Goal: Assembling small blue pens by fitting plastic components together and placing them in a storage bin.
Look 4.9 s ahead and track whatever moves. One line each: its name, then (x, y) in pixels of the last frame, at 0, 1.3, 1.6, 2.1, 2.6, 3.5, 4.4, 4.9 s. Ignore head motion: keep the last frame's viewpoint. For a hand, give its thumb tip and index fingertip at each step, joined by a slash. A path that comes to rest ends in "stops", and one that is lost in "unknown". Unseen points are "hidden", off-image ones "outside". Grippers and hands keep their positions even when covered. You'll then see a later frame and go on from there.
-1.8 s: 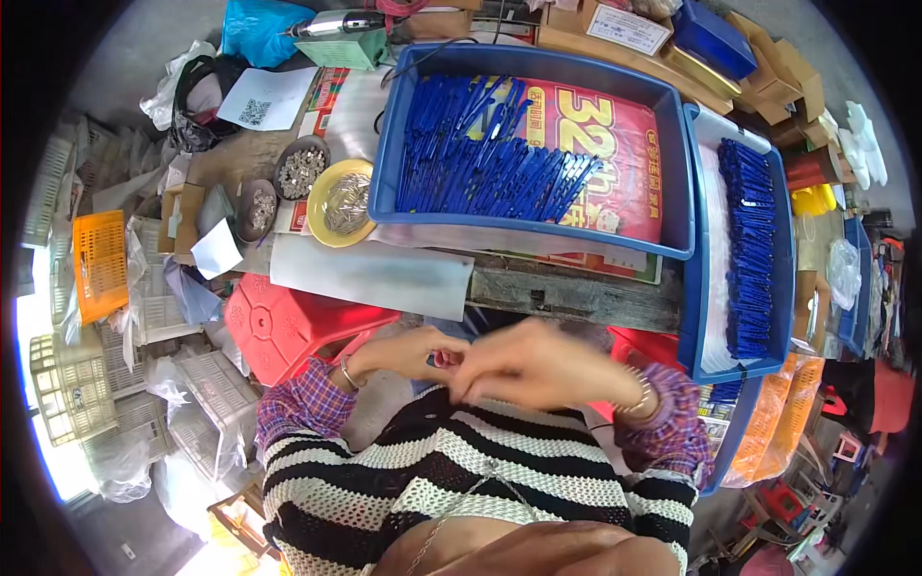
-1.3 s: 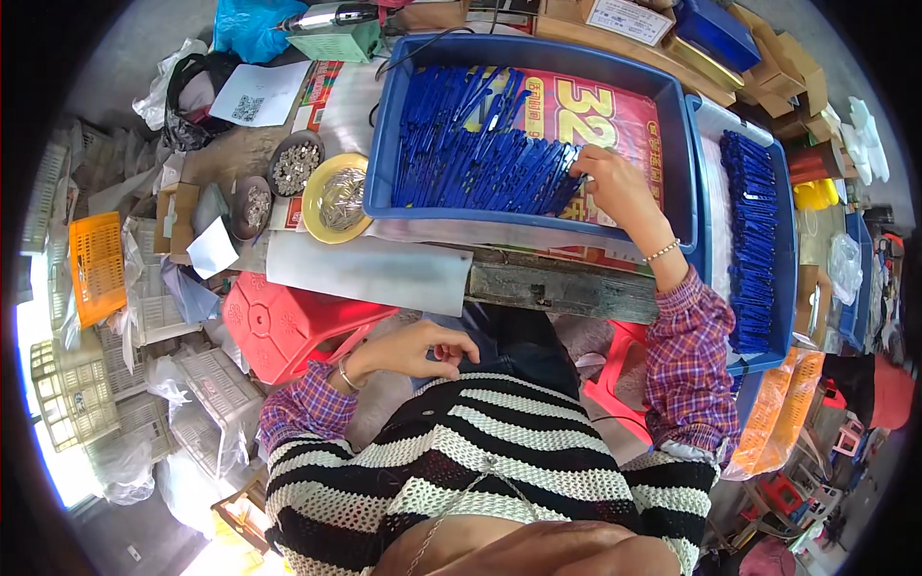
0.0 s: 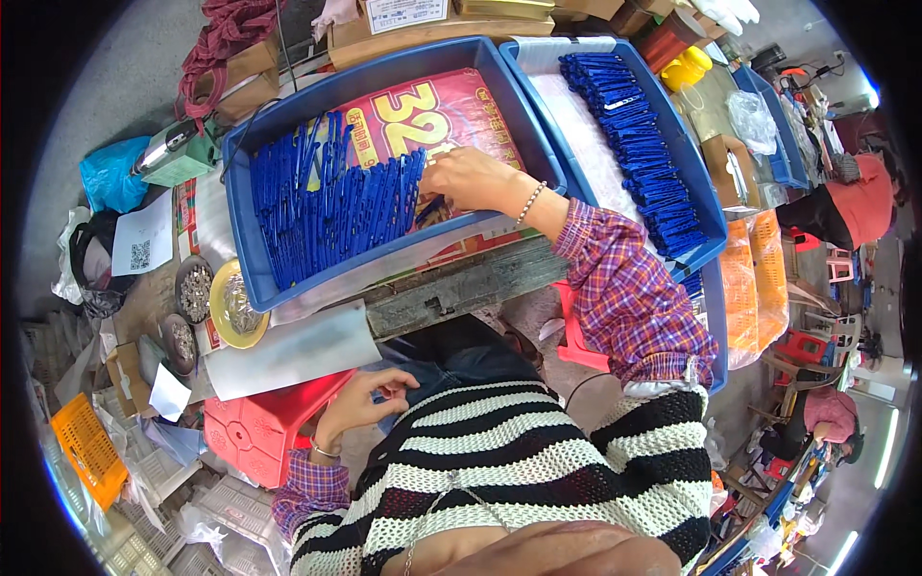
blue plastic pen: hidden hidden hidden hidden hidden (379, 306) (398, 343) (402, 340)
left hand: (408, 408)/(413, 388) (401, 395)/(404, 391) (400, 397)/(399, 392) (397, 398)/(399, 394) (401, 392)/(402, 392) (398, 397)/(401, 392) (391, 395)/(408, 389) (392, 392)/(395, 389)
right hand: (445, 195)/(440, 195) (379, 206)/(378, 207) (375, 211)/(378, 212) (376, 210)/(375, 212) (381, 218)/(371, 216) (409, 307)/(386, 294) (420, 352)/(403, 338) (423, 349)/(406, 335)

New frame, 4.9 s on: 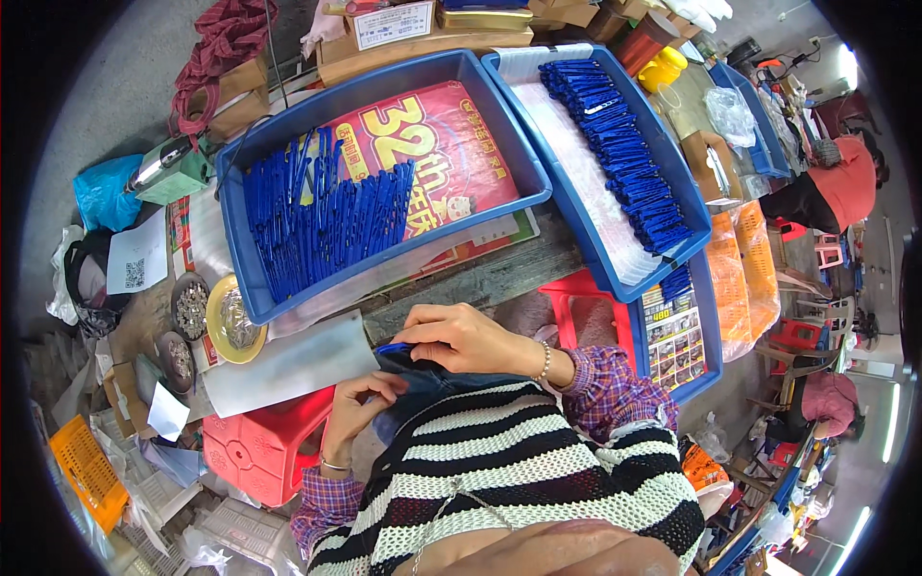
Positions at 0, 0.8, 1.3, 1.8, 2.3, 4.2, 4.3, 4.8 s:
blue plastic pen: (398, 348) (420, 347) (415, 347) (420, 339) (421, 336) (406, 340) (407, 338) (406, 331)
thin silver metal clip: hidden hidden hidden hidden (241, 323) (382, 335) (384, 332) hidden
left hand: (390, 403)/(393, 399) (350, 394)/(343, 392) (241, 330)/(230, 318) (247, 323)/(243, 312) (238, 330)/(233, 320) (373, 329)/(373, 328) (378, 330)/(376, 328) (381, 337)/(378, 318)

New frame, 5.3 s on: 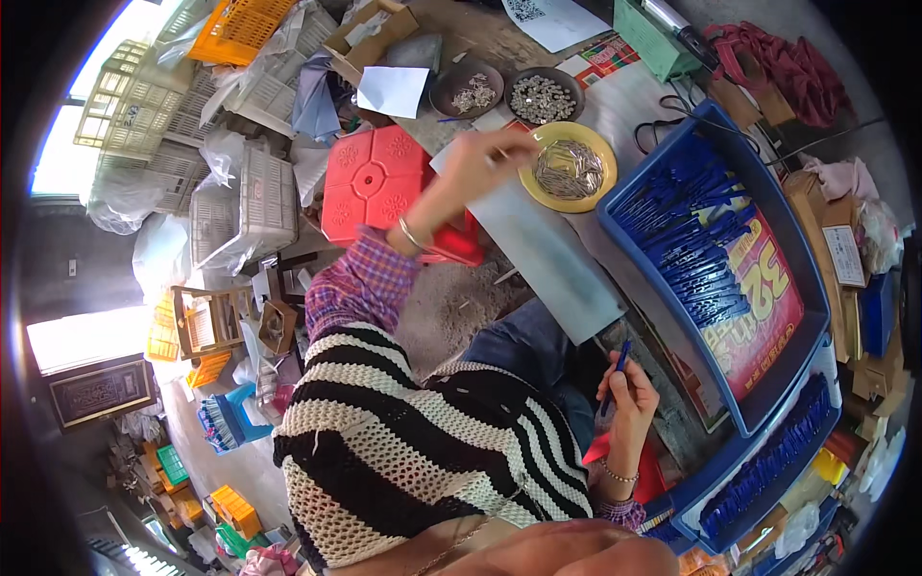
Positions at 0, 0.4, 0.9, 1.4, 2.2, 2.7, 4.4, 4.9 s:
blue plastic pen: (617, 372) (613, 364) (614, 361) (611, 352) (605, 363) (607, 361) (596, 358) (567, 312)
small metal fitting: hidden hidden hidden (485, 133) (620, 351) (616, 354) hidden hidden
left hand: (527, 158)/(532, 147) (459, 106)/(462, 93) (461, 99)/(462, 91) (492, 112)/(495, 106) (619, 351)/(625, 343) (612, 353)/(620, 344) (592, 368)/(598, 358) (565, 310)/(566, 301)
right hand: (616, 372)/(613, 355) (612, 368)/(609, 351) (610, 368)/(607, 353) (608, 365)/(604, 348) (616, 376)/(626, 369) (616, 375)/(626, 368) (589, 367)/(600, 354) (617, 347)/(621, 333)

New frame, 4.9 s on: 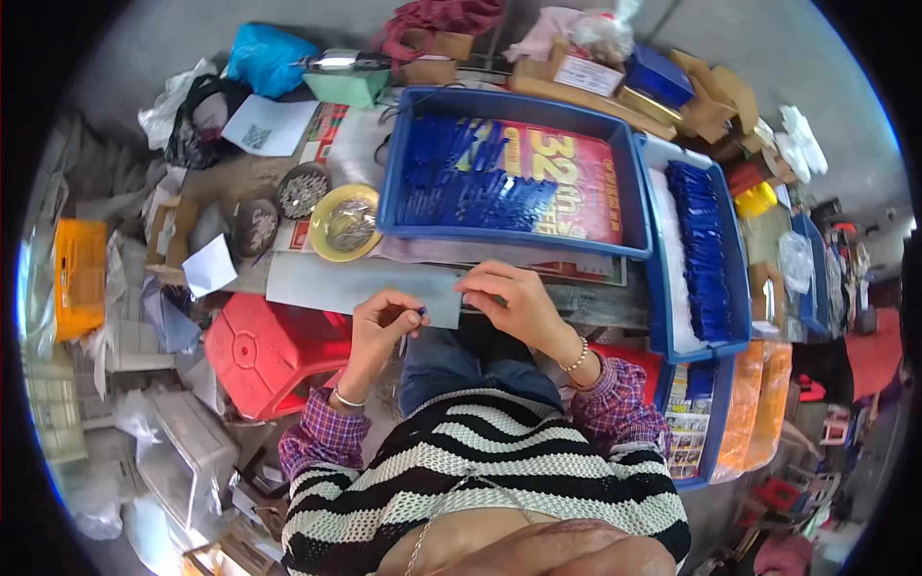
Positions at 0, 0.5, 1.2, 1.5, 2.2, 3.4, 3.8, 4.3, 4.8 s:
blue plastic pen: (421, 312) (385, 307) (381, 300) (382, 300) (383, 304) (465, 288) (479, 288) (487, 293) (491, 291)
left hand: (417, 313)/(414, 307) (382, 312)/(383, 304) (380, 305)/(381, 297) (380, 304)/(381, 298) (382, 307)/(383, 302) (457, 293)/(458, 283) (467, 295)/(470, 283) (475, 296)/(480, 287) (481, 297)/(488, 285)
right hand: (471, 302)/(463, 290) (368, 189)/(354, 186) (344, 173)/(339, 179) (345, 171)/(342, 175) (349, 177)/(349, 175) (487, 290)/(481, 282) (492, 288)/(483, 279) (501, 291)/(492, 277) (502, 288)/(495, 276)

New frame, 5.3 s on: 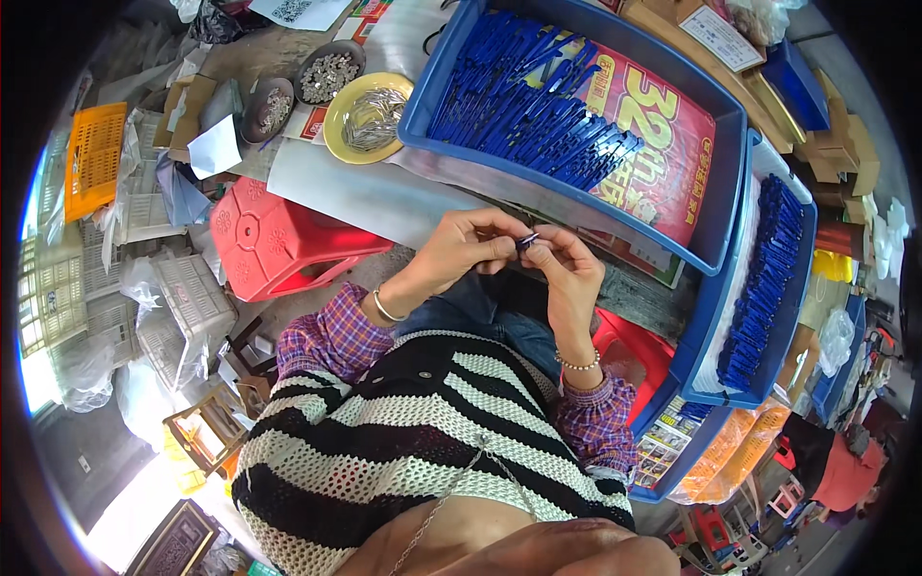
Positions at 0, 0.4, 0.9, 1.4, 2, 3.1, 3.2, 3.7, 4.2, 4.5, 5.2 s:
blue plastic pen: (526, 240) (531, 237) (533, 241) (534, 239) (533, 247) (363, 210) (350, 208) (488, 231) (520, 256) (522, 251) (630, 390)
left hand: (512, 244)/(524, 234) (518, 244)/(531, 232) (519, 245)/(532, 233) (518, 246)/(531, 237) (521, 250)/(531, 241) (374, 205)/(383, 200) (416, 208)/(426, 206) (478, 228)/(487, 223) (506, 250)/(515, 249) (505, 250)/(516, 247) (528, 291)/(545, 277)
right hand: (534, 247)/(536, 229) (541, 239)/(541, 230) (549, 240)/(536, 241) (547, 245)/(547, 235) (550, 248)/(545, 246) (548, 254)/(539, 260) (546, 252)/(538, 258) (526, 257)/(521, 247) (526, 264)/(529, 255) (525, 263)/(527, 251) (640, 391)/(627, 384)

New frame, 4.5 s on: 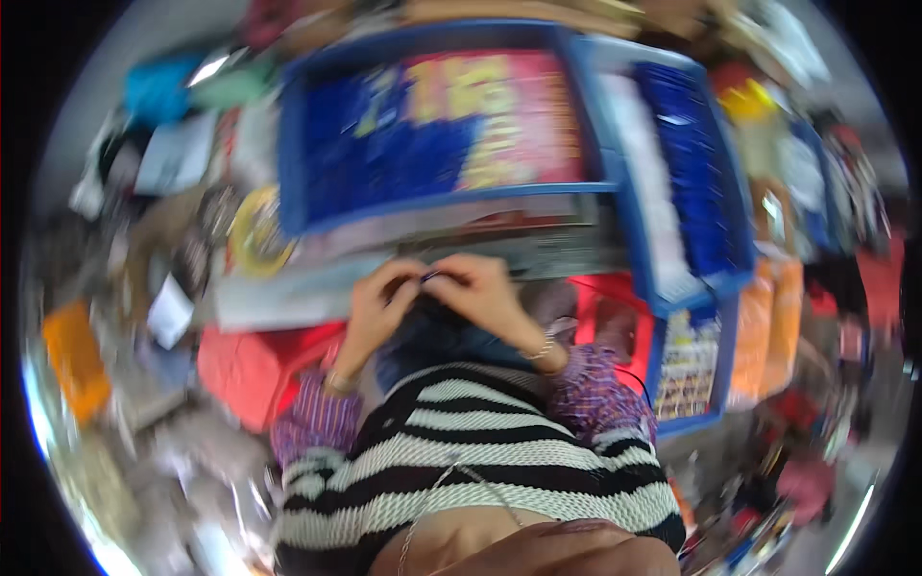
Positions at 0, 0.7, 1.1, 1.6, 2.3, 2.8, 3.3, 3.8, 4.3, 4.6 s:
blue plastic pen: (428, 275) (578, 343) (721, 336) hidden hidden hidden hidden hidden hidden hidden
left hand: (414, 282)/(421, 275) (447, 305)/(455, 286) (430, 288)/(437, 274) (426, 290)/(430, 275) (426, 306)/(430, 294) (358, 402)/(352, 392) (358, 417)/(356, 406) (349, 455)/(347, 444) (385, 515)/(380, 506) (389, 519)/(385, 510)
right hand: (434, 284)/(433, 272) (587, 339)/(572, 338) (721, 330)/(716, 324) (705, 314)/(705, 320) (736, 321)/(737, 318) (751, 324)/(751, 316) (725, 298)/(726, 283) (711, 286)/(711, 271) (691, 270)/(688, 260) (686, 274)/(684, 262)

